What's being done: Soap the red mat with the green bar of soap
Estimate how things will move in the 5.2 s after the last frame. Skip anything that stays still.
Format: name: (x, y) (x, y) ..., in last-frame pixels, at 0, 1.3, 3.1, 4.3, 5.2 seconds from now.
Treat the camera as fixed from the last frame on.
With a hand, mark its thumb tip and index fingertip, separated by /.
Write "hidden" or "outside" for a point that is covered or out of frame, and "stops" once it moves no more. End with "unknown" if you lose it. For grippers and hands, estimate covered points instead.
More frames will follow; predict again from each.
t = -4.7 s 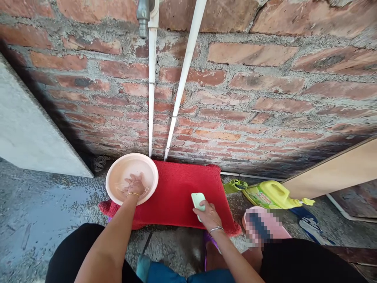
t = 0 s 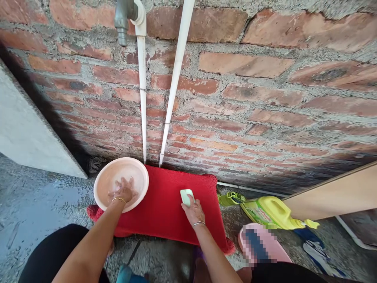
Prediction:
green bar of soap: (187, 198) (161, 213) (164, 176) (213, 178) (175, 175)
right hand: (184, 203)/(187, 195) (162, 223)/(162, 209) (162, 184)/(164, 176) (209, 181)/(213, 177) (174, 183)/(175, 175)

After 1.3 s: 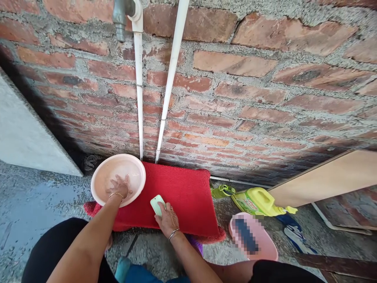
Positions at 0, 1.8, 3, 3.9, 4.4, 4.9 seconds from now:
green bar of soap: (158, 206) (160, 171) (206, 171) (170, 170) (217, 180) (205, 179)
right hand: (158, 215)/(159, 202) (158, 179)/(160, 171) (202, 174)/(206, 171) (170, 177)/(170, 170) (214, 184)/(218, 180) unknown

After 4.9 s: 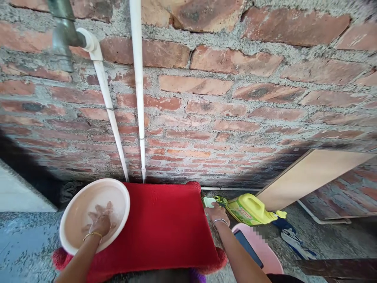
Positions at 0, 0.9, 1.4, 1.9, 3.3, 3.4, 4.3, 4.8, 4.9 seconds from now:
green bar of soap: (195, 194) (173, 196) (181, 203) (190, 210) (192, 221) (210, 226) (145, 241) (143, 225) (155, 224)

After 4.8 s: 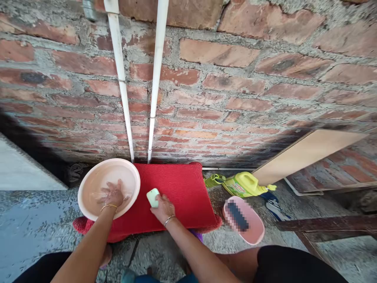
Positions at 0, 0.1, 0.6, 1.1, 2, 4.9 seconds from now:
green bar of soap: (154, 198) (165, 197) (201, 201) (148, 222) (154, 239) (156, 172)
right hand: (153, 209)/(156, 200) (163, 208)/(166, 199) (197, 209)/(201, 204) (151, 237)/(151, 224) (161, 239)/(156, 241) (153, 176)/(157, 171)

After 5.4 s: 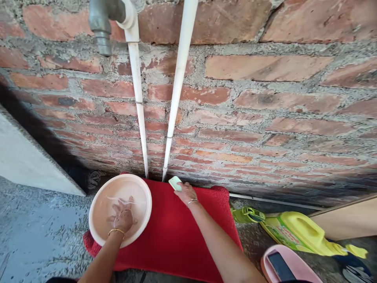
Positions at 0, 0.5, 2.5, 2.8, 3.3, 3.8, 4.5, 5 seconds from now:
green bar of soap: (176, 184) (212, 193) (198, 204) (172, 207) (207, 221) (249, 239) (171, 218) (199, 222)
right hand: (175, 192)/(176, 184) (206, 196)/(212, 193) (193, 211)/(197, 204) (172, 219)/(172, 208) unknown

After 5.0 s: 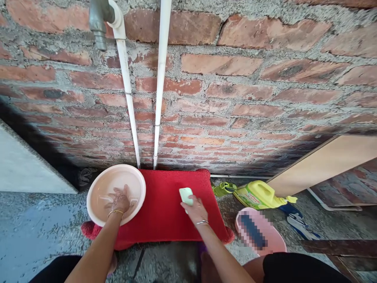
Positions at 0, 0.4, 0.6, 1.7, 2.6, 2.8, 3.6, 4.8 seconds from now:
green bar of soap: (187, 197) (161, 188) (192, 191) (194, 212) (159, 228) (150, 232) (195, 228) (184, 199)
right hand: (180, 201)/(185, 197) (160, 198)/(162, 189) (189, 198)/(193, 192) (191, 219)/(195, 214) unknown

